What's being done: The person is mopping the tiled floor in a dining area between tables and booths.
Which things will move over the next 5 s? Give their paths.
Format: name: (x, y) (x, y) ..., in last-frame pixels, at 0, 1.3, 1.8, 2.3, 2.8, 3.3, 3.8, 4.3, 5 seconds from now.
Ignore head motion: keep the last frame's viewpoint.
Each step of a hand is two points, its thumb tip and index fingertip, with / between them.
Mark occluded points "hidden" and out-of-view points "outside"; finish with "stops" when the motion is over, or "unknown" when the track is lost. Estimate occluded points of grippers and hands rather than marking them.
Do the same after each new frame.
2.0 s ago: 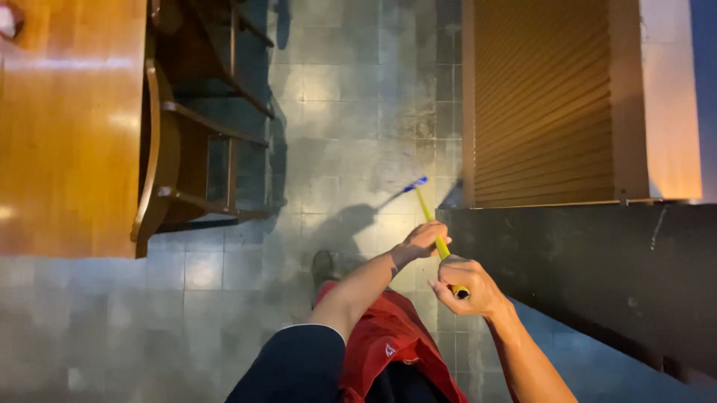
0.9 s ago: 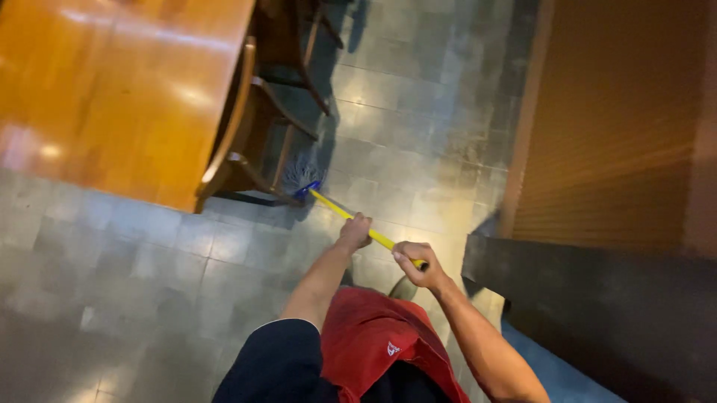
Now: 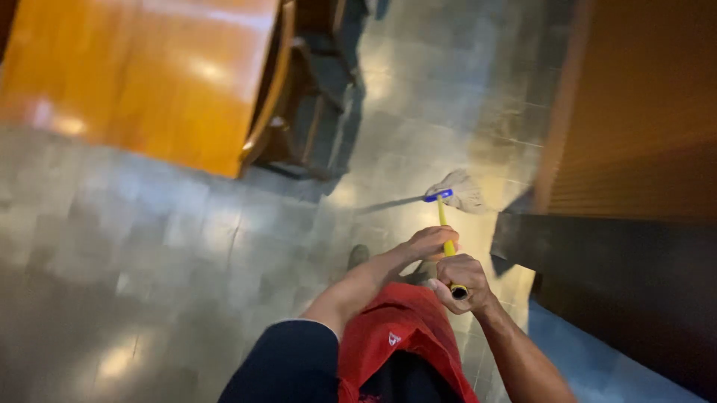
string mop with yellow handle: (443, 218) (497, 278) (314, 270) (304, 282) (493, 337) (357, 321) (263, 313) (467, 386) (324, 375)
left hand: (458, 252)/(450, 248) (509, 308)/(507, 301) (349, 288)/(350, 279) (343, 286)/(337, 283) (490, 352)/(490, 345) (381, 340)/(384, 328) (306, 313)/(305, 304) (481, 395)/(478, 388) (355, 376)/(352, 367)
right hand: (434, 278)/(449, 291) (535, 366)/(550, 388) (336, 338)/(349, 344) (343, 364)/(363, 363) outside outside (314, 382)/(327, 385) outside outside

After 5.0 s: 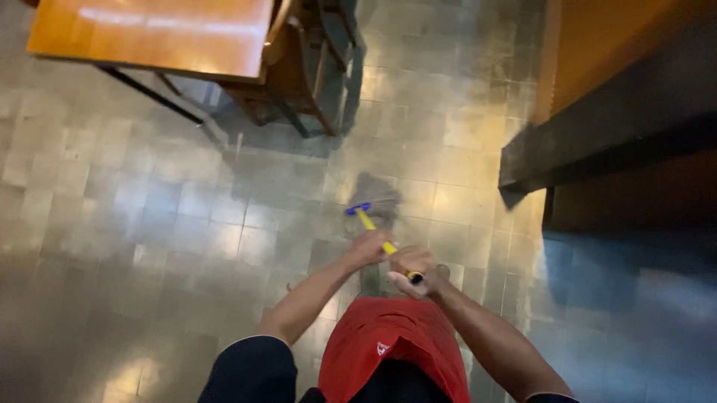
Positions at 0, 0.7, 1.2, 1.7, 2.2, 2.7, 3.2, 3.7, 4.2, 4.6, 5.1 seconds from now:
string mop with yellow handle: (369, 224) (404, 245) (538, 270) (363, 277) (321, 290) (514, 305) (417, 325) outside (341, 346) (380, 312) outside
left hand: (394, 252)/(390, 246) (436, 267)/(436, 260) (536, 302)/(539, 292) (390, 294)/(392, 288) (352, 300)/(350, 295) (532, 333)/(527, 330) (438, 338)/(435, 330) (317, 383)/(311, 381) (391, 317)/(386, 315) (422, 294)/(416, 297) outside
right hand: (392, 274)/(410, 281) (488, 294)/(502, 301) (556, 338)/(572, 349) (397, 346)/(408, 351) (379, 355)/(394, 354) outside outside outside (414, 381)/(430, 368) (421, 401)/(435, 398) outside

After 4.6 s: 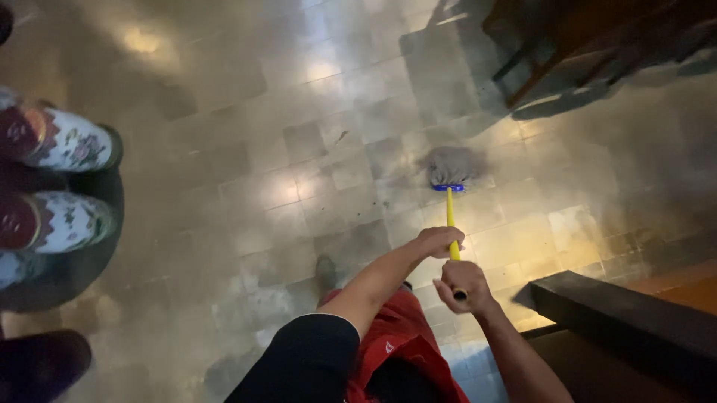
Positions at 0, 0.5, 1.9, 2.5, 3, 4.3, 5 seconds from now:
string mop with yellow handle: (450, 217) (249, 247) (377, 257) (151, 322) (255, 299) (56, 390) (119, 382)
left hand: (462, 250)/(454, 247) (300, 267)/(300, 260) (399, 284)/(400, 271) (224, 306)/(217, 303) (317, 292)/(311, 290) (137, 356)/(134, 355) (203, 338)/(200, 334)
right hand: (434, 281)/(448, 291) (263, 310)/(282, 313) (358, 325)/(374, 332) (192, 358)/(205, 352) (296, 361)/(314, 361) outside outside

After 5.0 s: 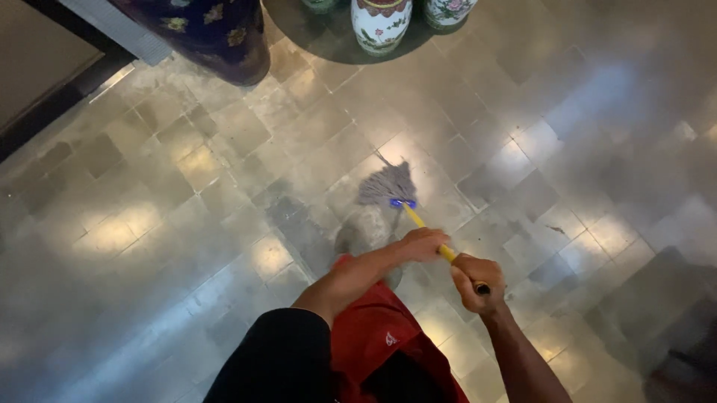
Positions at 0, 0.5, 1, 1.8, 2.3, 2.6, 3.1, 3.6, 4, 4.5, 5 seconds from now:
string mop with yellow handle: (416, 219) (304, 147) (123, 140) (262, 34) (205, 45) (128, 111) (182, 116) (275, 66) (191, 153) (196, 218) (313, 131)
left hand: (446, 256)/(443, 249) (335, 176)/(340, 170) (188, 161)/(183, 157) (319, 74)/(316, 68) (265, 74)/(265, 76) (202, 124)/(201, 123) (257, 123)/(253, 125) (332, 96)/(330, 90) (253, 163)/(249, 163) (263, 207)/(258, 207) (369, 142)/(364, 143)
right hand: (457, 267)/(462, 282) (285, 161)/(295, 174) (103, 169)/(118, 164) (258, 35)/(271, 22) (184, 39)/(195, 32) (116, 93)/(128, 85) (209, 87)/(218, 77) (282, 60)/(292, 51) (196, 166)/(204, 159) (233, 204)/(243, 196) (350, 144)/(365, 138)

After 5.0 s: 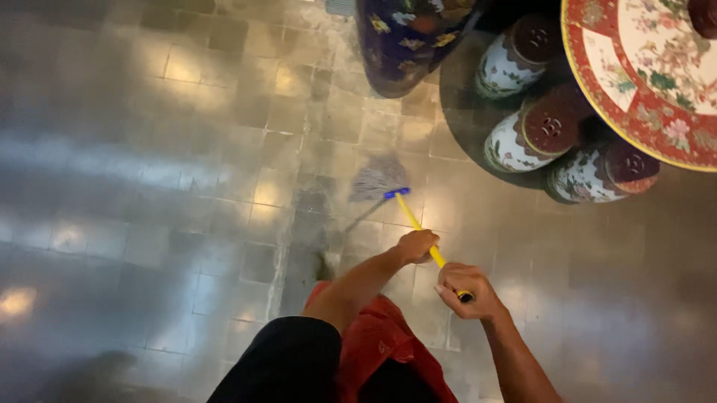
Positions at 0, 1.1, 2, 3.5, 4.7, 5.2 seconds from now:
string mop with yellow handle: (411, 218) (247, 260) (354, 311) outside outside outside
left hand: (437, 252)/(432, 247) (300, 264)/(298, 261) (378, 329)/(382, 321) outside outside outside
right hand: (439, 286)/(456, 296) (290, 310)/(302, 307) (349, 390)/outside outside outside outside

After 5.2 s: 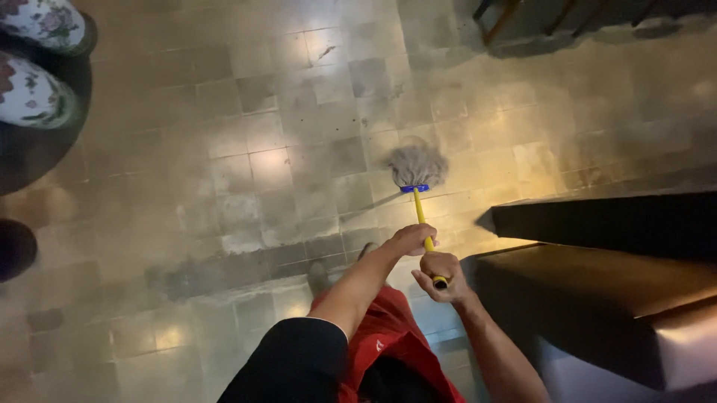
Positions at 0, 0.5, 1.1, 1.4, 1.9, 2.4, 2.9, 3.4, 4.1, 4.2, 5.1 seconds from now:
string mop with yellow handle: (420, 213) (258, 248) (319, 256) (432, 264) (429, 286) (268, 324) (389, 319) (503, 341) (324, 369) (340, 370) outside
left hand: (437, 244)/(428, 242) (304, 265)/(303, 257) (360, 268)/(360, 263) (457, 284)/(450, 282) (441, 308)/(437, 303) (309, 317)/(307, 316) (422, 326)/(416, 318) (501, 354)/(494, 348) (356, 363)/(355, 348) (363, 358)/(361, 350) outside
right hand: (415, 271)/(434, 279) (273, 317)/(290, 317) (384, 318)/(396, 321) (477, 356)/(495, 362) (444, 374)/(462, 384) (328, 392)/(342, 389) (473, 399)/(478, 402) outside outside outside outside

